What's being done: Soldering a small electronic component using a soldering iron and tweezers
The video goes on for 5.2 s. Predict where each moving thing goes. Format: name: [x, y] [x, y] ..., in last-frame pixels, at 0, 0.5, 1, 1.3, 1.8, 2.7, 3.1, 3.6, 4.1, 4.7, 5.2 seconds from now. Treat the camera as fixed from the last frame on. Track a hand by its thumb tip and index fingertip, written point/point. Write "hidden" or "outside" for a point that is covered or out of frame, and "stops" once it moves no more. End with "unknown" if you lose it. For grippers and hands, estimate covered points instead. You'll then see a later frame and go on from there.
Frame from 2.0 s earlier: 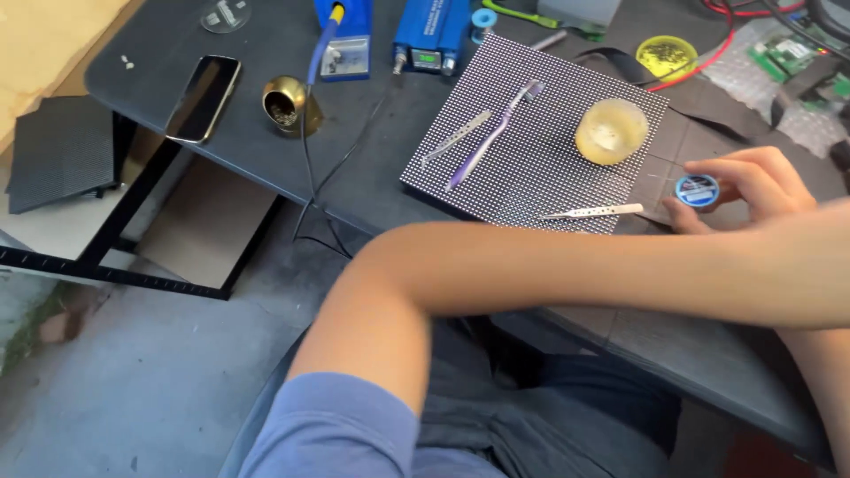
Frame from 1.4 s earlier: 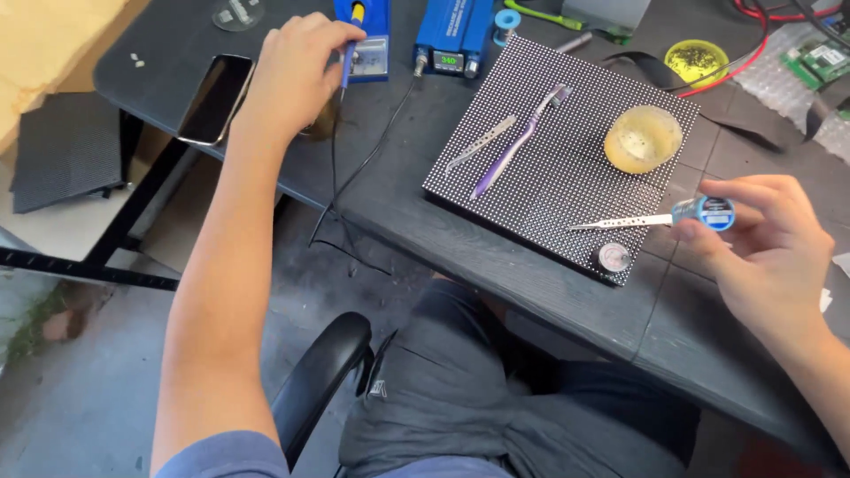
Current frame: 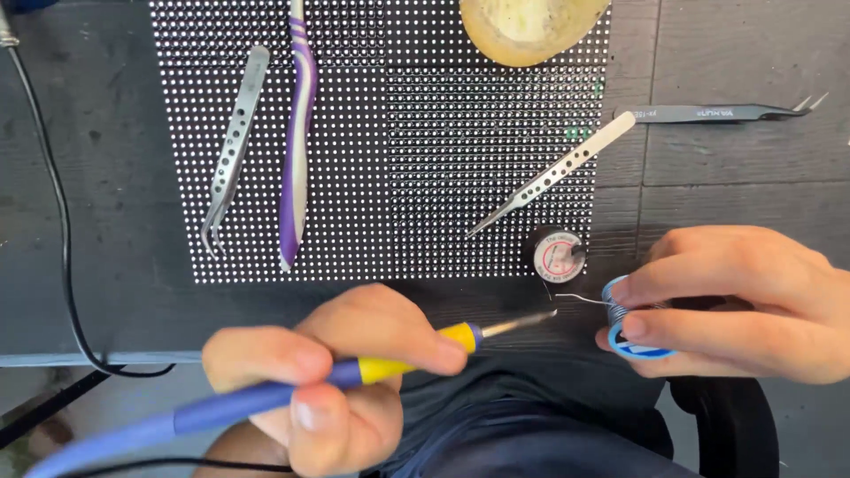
blue and yellow soldering iron: [356, 373] [380, 360] [389, 350] [396, 348] [396, 349] [399, 350] [401, 348] [405, 362] [399, 374] [392, 376] [398, 369]
blue solder wire spool: [635, 320] [638, 323] [636, 319] [636, 319] [635, 319] [640, 318] [660, 312] [766, 48] [739, 18] stops
straight silver perforated tweezers: [555, 173] [555, 173] [555, 173] [555, 173] [555, 173] [555, 173] [555, 173] [555, 173] [555, 173] [560, 183] [591, 169]
left hand: [306, 401]/[312, 372] [344, 371]/[341, 353] [353, 360]/[351, 339] [365, 362]/[360, 338] [366, 364]/[361, 340] [369, 367]/[363, 343] [372, 367]/[367, 343] [372, 381]/[369, 353] [365, 387]/[357, 362] [364, 384]/[356, 367] [370, 383]/[360, 357]
right hand: [618, 338]/[630, 317] [627, 342]/[635, 326] [632, 344]/[630, 324] [632, 342]/[635, 326] [635, 340]/[632, 324] [639, 346]/[635, 324] [636, 335]/[661, 312] [718, 73]/outside [724, 94]/[716, 53] [612, 174]/[601, 152] [648, 170]/[620, 134]

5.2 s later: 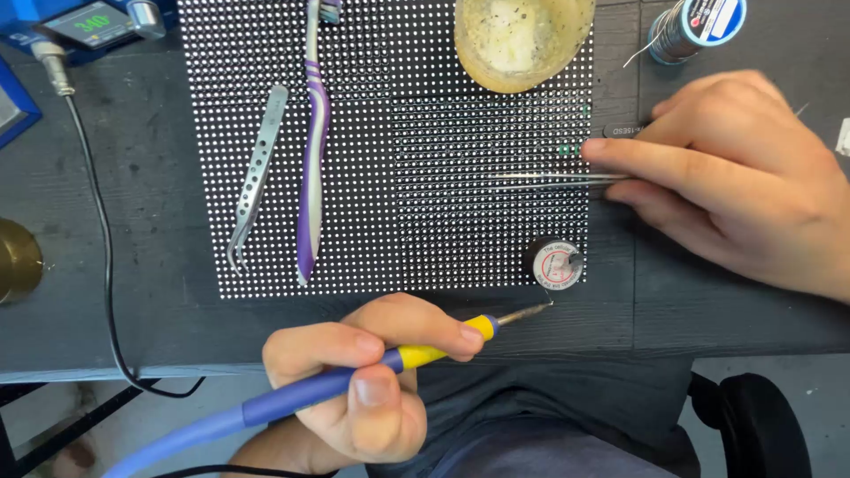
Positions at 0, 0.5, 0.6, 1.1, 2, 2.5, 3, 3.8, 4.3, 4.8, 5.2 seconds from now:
blue and yellow soldering iron: [394, 358] [408, 346] [407, 345] [405, 349] [407, 349] [413, 347] [417, 343] [421, 341] [429, 339] stops
straight silver perforated tweezers: [578, 179] [638, 166] [630, 178] [767, 190] [667, 154] [705, 199] [628, 288] [635, 277] stops
left hand: [369, 370]/[361, 346] [380, 359]/[375, 338] [379, 358]/[374, 338] [378, 361]/[373, 343] [379, 363]/[377, 343] [388, 362]/[381, 343] [390, 357]/[383, 337] [395, 356]/[389, 338] [401, 354]/[395, 334] stops
right hand: [624, 178]/[596, 146] [714, 127]/[676, 112] [702, 137]/[670, 126] [748, 113]/[666, 69] [703, 185]/[653, 83] [699, 228]/[657, 199] [644, 294]/[622, 263] [642, 260]/[614, 263] [635, 256]/[612, 265] [624, 261]/[617, 270] [624, 263]/[615, 268]

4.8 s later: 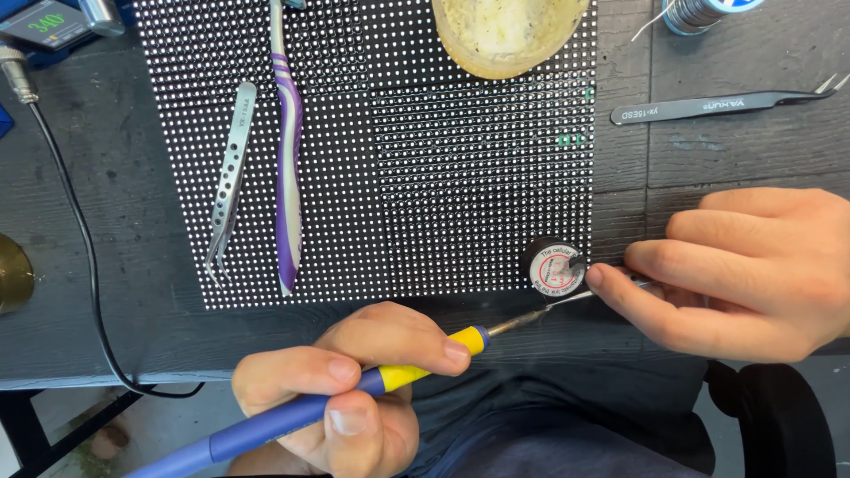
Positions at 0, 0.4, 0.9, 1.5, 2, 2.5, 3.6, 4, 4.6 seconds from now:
blue and yellow soldering iron: [375, 380] [376, 376] [377, 374] [375, 371] [368, 374] [373, 360] [377, 362] [374, 361] [369, 364]
left hand: [337, 400]/[339, 376] [341, 397]/[338, 372] [340, 398]/[339, 368] [337, 393]/[336, 365] [321, 404]/[328, 363] [342, 378]/[328, 348] [345, 383]/[335, 346] [341, 382]/[331, 345] [335, 388]/[325, 351]

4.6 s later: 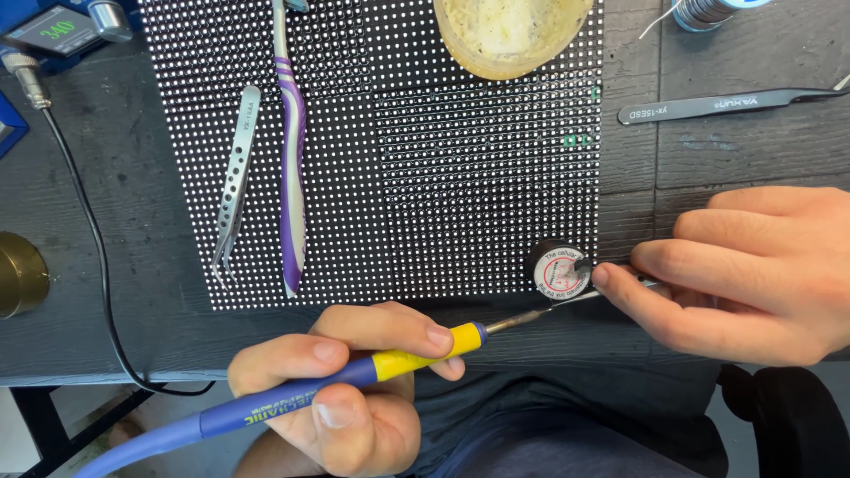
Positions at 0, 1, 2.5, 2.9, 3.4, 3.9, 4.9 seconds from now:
blue and yellow soldering iron: [368, 368] [373, 364] [371, 380] [348, 429] outside outside outside
straight silver perforated tweezers: [644, 281] [643, 281] [655, 283] [650, 301] [678, 257] [453, 294] outside
brass soldering tip cleaner: [23, 274] [23, 274] [23, 274] [23, 274] [23, 274] [23, 274] outside
left hand: [333, 392]/[323, 354] [336, 385]/[330, 351] [333, 405]/[332, 371] [290, 473]/[299, 410] unknown
right hand: [625, 274]/[615, 277] [626, 274]/[612, 277] [650, 283]/[621, 272] [646, 313]/[626, 281] [700, 252]/[672, 235] [609, 350]/[543, 320] outside

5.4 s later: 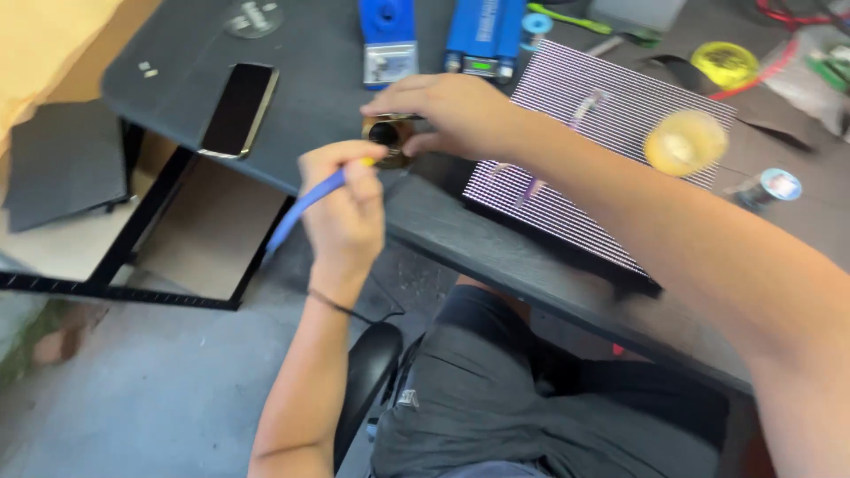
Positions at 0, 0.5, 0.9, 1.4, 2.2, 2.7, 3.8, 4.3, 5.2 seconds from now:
blue and yellow soldering iron: [345, 173] [544, 224] [649, 190] [648, 209] [653, 218] stops
straight silver perforated tweezers: [409, 118] [572, 179] [727, 236] [746, 224] [766, 223] [748, 245] [719, 258] [716, 257] [725, 262]
small round holder with white and red label: [664, 267] [664, 267] [662, 262] [681, 247] [686, 225] stops
left hand: [351, 160]/[371, 151] [542, 236]/[542, 217] [646, 212]/[651, 190] [694, 238]/[678, 213] [682, 224]/[677, 224] [677, 226]/[677, 221] [686, 225]/[685, 219] [688, 226]/[683, 220] [659, 223]/[675, 218]
right hand: [413, 152]/[367, 110] [674, 145]/[670, 148] [694, 259]/[679, 228] [698, 237]/[708, 209] [736, 224]/[722, 198] [746, 259]/[750, 234] [705, 261]/[685, 252] [705, 259]/[685, 256] [707, 267]/[699, 251]

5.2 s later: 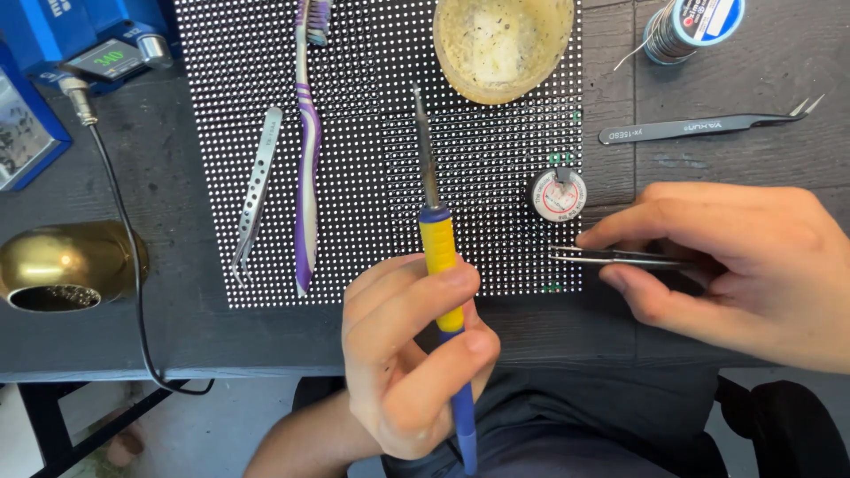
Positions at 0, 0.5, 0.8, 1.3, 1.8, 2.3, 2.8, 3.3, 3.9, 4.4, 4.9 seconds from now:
blue and yellow soldering iron: [452, 329] [552, 418] [675, 470] outside outside [832, 400] [773, 368] [721, 374] [683, 376] [684, 379] [690, 380]
straight silver perforated tweezers: [632, 259] [640, 373] outside [621, 433] [545, 372] [475, 317] [483, 288] [494, 286] [497, 293] [501, 292] [505, 292]
left hand: [469, 316]/[474, 339] [572, 407]/[553, 456] outside outside outside/[531, 458] [527, 289]/[507, 293] [532, 250]/[509, 262] [543, 254]/[520, 266] [549, 261]/[520, 274] [551, 260]/[522, 276] [557, 259]/[528, 276]
right hand: [605, 279]/[585, 249] [663, 376]/[627, 362] [652, 471]/[658, 432] outside outside [848, 443]/[812, 426] [804, 464]/[790, 411] [746, 444]/[728, 421] [692, 423]/[653, 371] [673, 420]/[647, 380] [670, 418]/[655, 378]

